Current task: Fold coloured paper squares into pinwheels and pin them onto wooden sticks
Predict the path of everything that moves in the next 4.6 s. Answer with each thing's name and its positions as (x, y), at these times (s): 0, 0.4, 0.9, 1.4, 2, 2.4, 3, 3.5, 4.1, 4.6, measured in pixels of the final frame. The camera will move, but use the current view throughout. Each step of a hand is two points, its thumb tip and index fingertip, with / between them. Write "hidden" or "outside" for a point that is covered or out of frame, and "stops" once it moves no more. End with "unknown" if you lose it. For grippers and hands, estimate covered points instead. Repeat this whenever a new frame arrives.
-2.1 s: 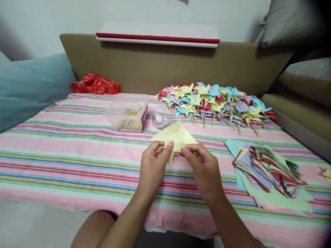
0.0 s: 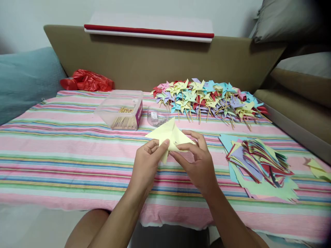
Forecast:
yellow paper pinwheel: (170, 137) (172, 136) (175, 142) (180, 146) (182, 139) (165, 135) (169, 136) (173, 139) (176, 139) (179, 143)
left hand: (171, 141)/(166, 151) (173, 140)/(169, 150) (175, 144)/(172, 151) (178, 148)/(173, 152) (178, 143)/(177, 145) (164, 135)/(164, 138) (169, 139)/(169, 140) (176, 142)/(176, 143) (178, 143)/(176, 145) (178, 146)/(173, 155)
right hand: (172, 152)/(175, 150) (173, 151)/(175, 151) (189, 141)/(188, 134) (180, 148)/(177, 142) (179, 142)/(178, 138) (186, 145)/(195, 136) (180, 146)/(180, 146) (180, 146)/(181, 147) (181, 145)/(182, 148) (180, 147)/(182, 140)

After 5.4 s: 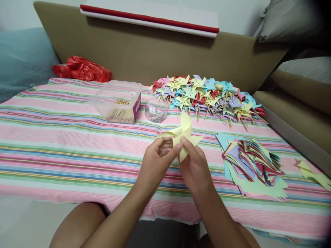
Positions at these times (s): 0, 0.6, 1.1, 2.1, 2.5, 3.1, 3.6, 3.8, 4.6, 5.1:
yellow paper pinwheel: (182, 136) (158, 131) (170, 132) (173, 134) (175, 135) (145, 115) (117, 113) (111, 114) (112, 112) (112, 111)
left hand: (183, 144)/(178, 139) (157, 128)/(159, 131) (171, 136)/(169, 142) (174, 138)/(174, 142) (175, 138)/(176, 142) (147, 115)/(145, 120) (118, 113)/(119, 113) (113, 116)/(113, 113) (110, 115)/(113, 113) (109, 114)/(114, 114)
right hand: (182, 137)/(177, 135) (172, 149)/(173, 135) (177, 141)/(176, 141) (178, 140)/(180, 142) (178, 141)/(179, 142) (203, 129)/(196, 132) (159, 108)/(159, 112) (150, 107)/(153, 107) (154, 117)/(156, 114) (151, 107)/(154, 105)

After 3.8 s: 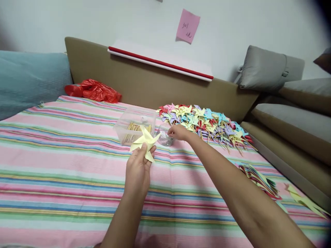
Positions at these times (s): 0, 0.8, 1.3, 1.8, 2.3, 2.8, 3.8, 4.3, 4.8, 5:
yellow paper pinwheel: (146, 142) (147, 140) (147, 139) (163, 143) (175, 144) (181, 147) (208, 165) stops
left hand: (147, 144)/(148, 141) (145, 143)/(147, 140) (146, 142)/(148, 141) (164, 144)/(164, 144) (178, 145)/(173, 148) (184, 148)/(179, 150) (210, 170)/(205, 175) (208, 172)/(205, 178) stops
right hand: (167, 132)/(168, 131) (166, 140)/(167, 137) (166, 131)/(168, 129) (209, 167)/(206, 170) (205, 190)/(200, 173) (210, 185)/(205, 171) (213, 174)/(209, 174) stops

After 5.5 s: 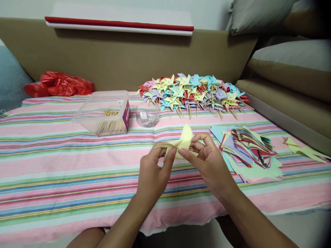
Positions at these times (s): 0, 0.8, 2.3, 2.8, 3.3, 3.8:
yellow paper pinwheel: (179, 143) (181, 145) (178, 145) (179, 145) (176, 139) (171, 152)
left hand: (175, 150)/(176, 154) (174, 153)/(177, 151) (175, 151)/(174, 155) (178, 151)/(174, 150) (174, 147)/(171, 146) (167, 150)/(172, 146)
right hand: (181, 148)/(191, 142) (180, 150)/(176, 147) (179, 148)/(175, 144) (181, 146)/(181, 146) (176, 141)/(174, 138) (180, 149)/(175, 148)

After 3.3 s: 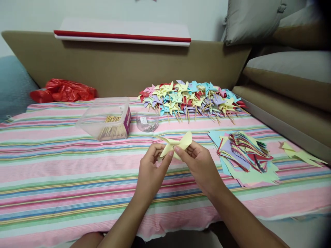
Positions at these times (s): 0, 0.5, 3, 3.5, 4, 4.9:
yellow paper pinwheel: (175, 145) (170, 157) (181, 143) (173, 142) (181, 136) (189, 140)
wooden stick: hidden hidden hidden hidden (110, 67) (169, 154)
left hand: (173, 152)/(170, 151) (166, 154)/(171, 151) unknown
right hand: (175, 146)/(173, 143) (178, 154)/(173, 153) (184, 141)/(182, 144) (174, 142)/(171, 145) (180, 138)/(180, 138) (189, 142)/(184, 140)

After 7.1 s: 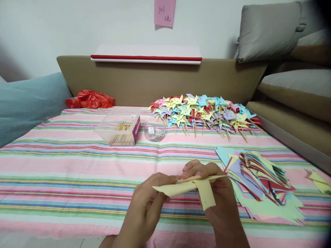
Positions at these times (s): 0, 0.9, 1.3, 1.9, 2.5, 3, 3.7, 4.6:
yellow paper pinwheel: (191, 187) (156, 148) (189, 113) (205, 105) (214, 112) stops
wooden stick: (182, 180) (159, 169) (204, 139) (217, 123) hidden hidden hidden hidden
small metal pin: hidden (157, 147) (204, 117) hidden hidden hidden hidden hidden
yellow paper square: (320, 183) (320, 183) (320, 183) (320, 183) (320, 183) (320, 183) (296, 143) (172, 151)
left hand: (169, 185)/(180, 182) (160, 165)/(166, 163) (153, 166)/(161, 167) (154, 165)/(161, 170) (163, 166)/(168, 168) (164, 165)/(171, 168) (165, 166)/(170, 170) (170, 151)/(172, 145)
right hand: (197, 179)/(198, 181) (158, 187)/(162, 200) (203, 149)/(205, 160) (212, 123)/(215, 125) (269, 159)/(263, 158) (250, 154)/(252, 157) (295, 138)/(296, 136) (191, 153)/(192, 136)

